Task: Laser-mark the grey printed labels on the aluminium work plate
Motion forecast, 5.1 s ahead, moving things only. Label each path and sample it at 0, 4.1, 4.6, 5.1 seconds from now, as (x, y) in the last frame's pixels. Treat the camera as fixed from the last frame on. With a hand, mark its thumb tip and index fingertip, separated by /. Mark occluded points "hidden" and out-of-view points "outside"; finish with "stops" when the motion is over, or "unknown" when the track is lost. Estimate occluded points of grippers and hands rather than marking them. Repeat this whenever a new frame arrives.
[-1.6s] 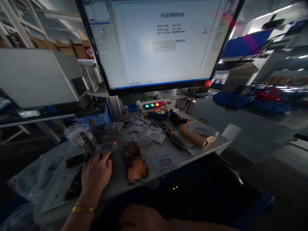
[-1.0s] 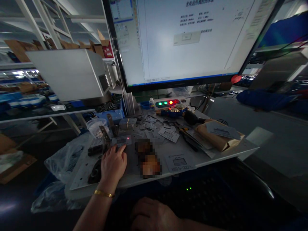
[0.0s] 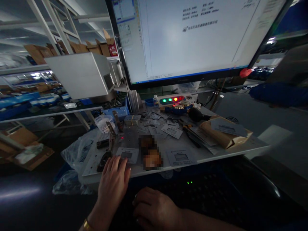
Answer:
grey printed label: (127, 155) (128, 153) (126, 138) (126, 138)
left hand: (127, 167)/(127, 160) (129, 163)/(132, 155) (128, 148)/(128, 141) (129, 149)/(127, 140)
right hand: (135, 223)/(133, 217) (140, 216)/(135, 210) unknown

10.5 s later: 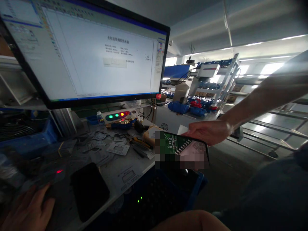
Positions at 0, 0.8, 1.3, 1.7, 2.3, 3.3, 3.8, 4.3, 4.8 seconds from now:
grey printed label: hidden (51, 180) (47, 186) stops
right hand: (186, 132)/(181, 139) outside outside outside outside outside outside outside outside

